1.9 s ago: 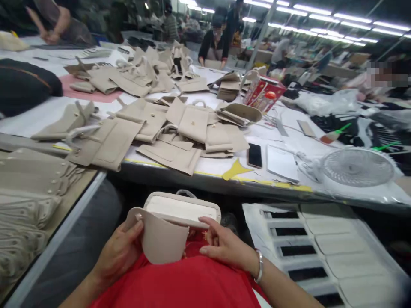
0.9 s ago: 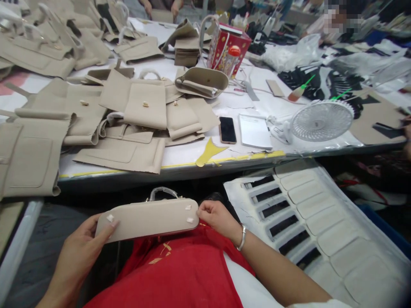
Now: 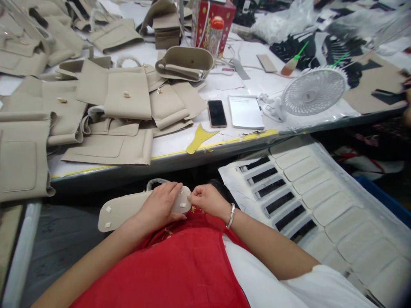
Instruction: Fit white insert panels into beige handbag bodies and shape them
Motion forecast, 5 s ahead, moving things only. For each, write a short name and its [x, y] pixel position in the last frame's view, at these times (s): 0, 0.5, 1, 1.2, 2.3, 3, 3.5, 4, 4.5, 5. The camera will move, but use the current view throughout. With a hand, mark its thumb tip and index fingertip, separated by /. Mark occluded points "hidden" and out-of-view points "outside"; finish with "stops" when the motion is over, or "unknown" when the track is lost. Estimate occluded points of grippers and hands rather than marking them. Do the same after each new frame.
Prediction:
beige oval base panel with metal studs: [145, 207] [147, 207] [150, 203] [145, 205] [140, 206] [138, 209] [135, 209] [138, 207] stops
beige handbag body with handle: [152, 212] [154, 210] [150, 209] [146, 212] [140, 214] [138, 218] [136, 218] [139, 215] [140, 216] [140, 212]
left hand: [183, 215]/[184, 185] [184, 212]/[184, 187] [123, 201]/[117, 193] [93, 214]/[93, 221] [92, 212]/[94, 219] [92, 218]/[91, 220] [125, 232]/[126, 194] [130, 226]/[130, 196] [131, 226]/[134, 196] [129, 229]/[140, 201]
right hand: [190, 199]/[193, 203] [192, 198]/[192, 202] [185, 196]/[190, 203] [182, 196]/[190, 204] [176, 196]/[186, 204] [177, 199]/[186, 205] [148, 229]/[142, 191] [147, 225]/[146, 192] stops

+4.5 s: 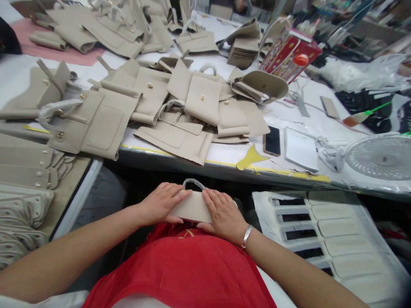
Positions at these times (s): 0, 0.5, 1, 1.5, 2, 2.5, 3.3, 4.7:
beige oval base panel with metal studs: [193, 207] [194, 204] [192, 204] [193, 205] [190, 207] [190, 206] [197, 205] [203, 208]
beige handbag body with handle: [192, 215] [193, 211] [192, 210] [193, 212] [190, 216] [190, 216] [196, 213] [204, 212]
left hand: [181, 220]/[190, 193] [181, 223]/[194, 200] [184, 209]/[194, 200] [175, 196]/[180, 185] [176, 196]/[177, 191] [177, 208]/[176, 187] [170, 198]/[170, 185] [218, 228]/[222, 200]
right hand: [197, 226]/[202, 192] [197, 224]/[202, 192] [199, 214]/[202, 193] [213, 205]/[215, 195] [200, 202]/[203, 196] [188, 214]/[193, 193] [227, 210]/[224, 204] [232, 206]/[223, 199]

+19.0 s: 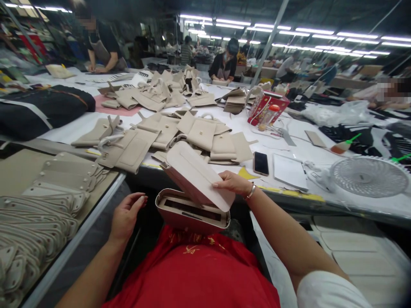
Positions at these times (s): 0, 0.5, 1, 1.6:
white insert panel with lining pouch: [196, 177] [197, 182] [195, 198] [196, 206]
left hand: [144, 197]/[144, 194] [147, 198]/[147, 194] [150, 195]/[150, 193] [162, 196]/[161, 192]
right hand: [213, 186]/[212, 189] [214, 194]/[211, 195] [210, 205]/[211, 205] [203, 209]/[209, 203]

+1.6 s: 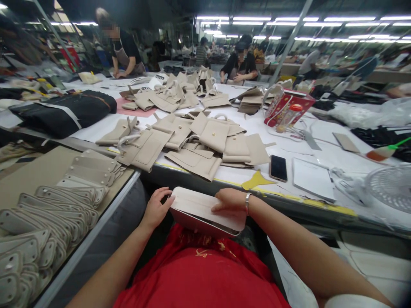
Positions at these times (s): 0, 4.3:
left hand: [173, 196]/[172, 192] [173, 198]/[167, 204]

